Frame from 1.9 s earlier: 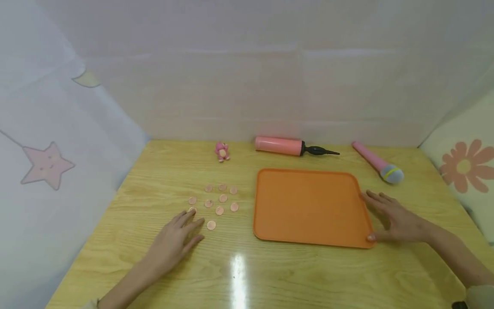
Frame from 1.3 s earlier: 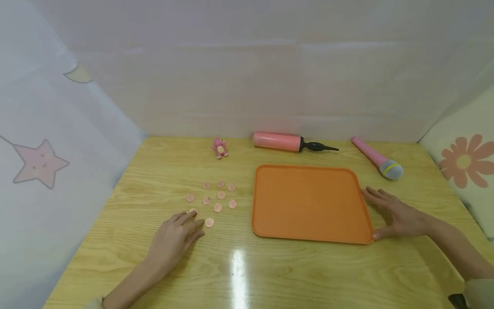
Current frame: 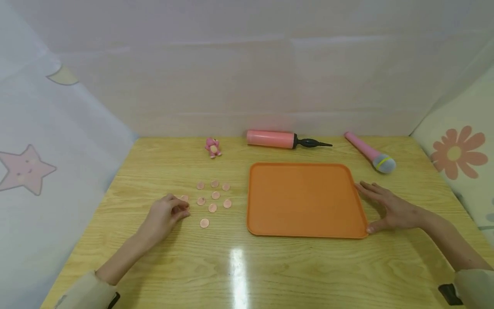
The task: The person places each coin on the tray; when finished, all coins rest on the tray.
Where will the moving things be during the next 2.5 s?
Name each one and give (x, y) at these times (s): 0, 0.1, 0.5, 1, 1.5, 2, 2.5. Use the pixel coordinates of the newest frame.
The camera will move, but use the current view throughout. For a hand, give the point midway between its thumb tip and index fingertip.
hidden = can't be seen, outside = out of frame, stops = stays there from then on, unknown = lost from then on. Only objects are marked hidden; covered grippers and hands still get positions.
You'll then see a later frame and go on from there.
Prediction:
small pink coin: (186, 209) (186, 209) (185, 207) (196, 191) (265, 175) stops
left hand: (182, 211) (181, 211) (179, 210) (191, 194) (258, 173) (261, 177) (248, 168)

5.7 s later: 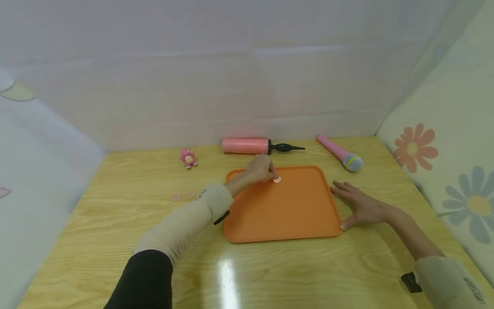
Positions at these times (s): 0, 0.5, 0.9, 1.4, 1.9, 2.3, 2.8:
left hand: (271, 178) (264, 173) (185, 174) (170, 195) (176, 195) (163, 213) (162, 219)

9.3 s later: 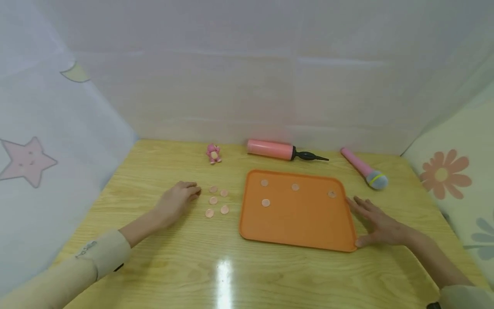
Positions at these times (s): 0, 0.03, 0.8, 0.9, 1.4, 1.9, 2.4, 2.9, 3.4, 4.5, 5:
small pink coin: hidden hidden (205, 197) (206, 197) (208, 198) (204, 200) (203, 195) (241, 179) (299, 185) (297, 201) (297, 201)
left hand: (191, 194) (191, 194) (199, 189) (203, 189) (200, 194) (198, 195) (196, 193) (234, 176) (289, 184) (290, 199) (259, 178)

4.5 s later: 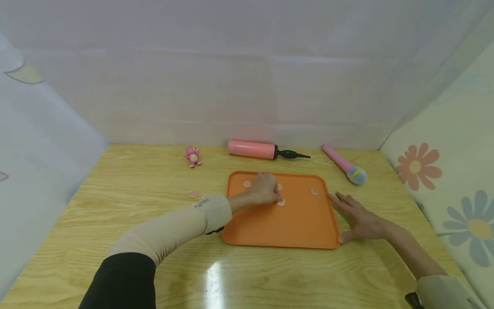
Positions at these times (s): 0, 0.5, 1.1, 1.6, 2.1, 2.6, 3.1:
small pink coin: hidden hidden hidden (197, 206) (196, 206) (202, 201) (271, 191)
left hand: (274, 200) (241, 180) (197, 210) (193, 207) (189, 208) (195, 201) (265, 188)

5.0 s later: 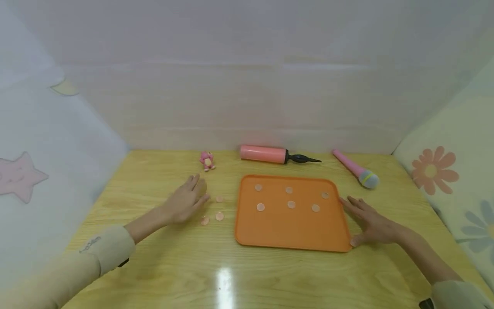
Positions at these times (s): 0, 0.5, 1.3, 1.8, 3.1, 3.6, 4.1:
small pink coin: hidden hidden (202, 196) (195, 201) hidden (338, 220) (337, 220)
left hand: (200, 188) (207, 200) (194, 199) (190, 201) unknown

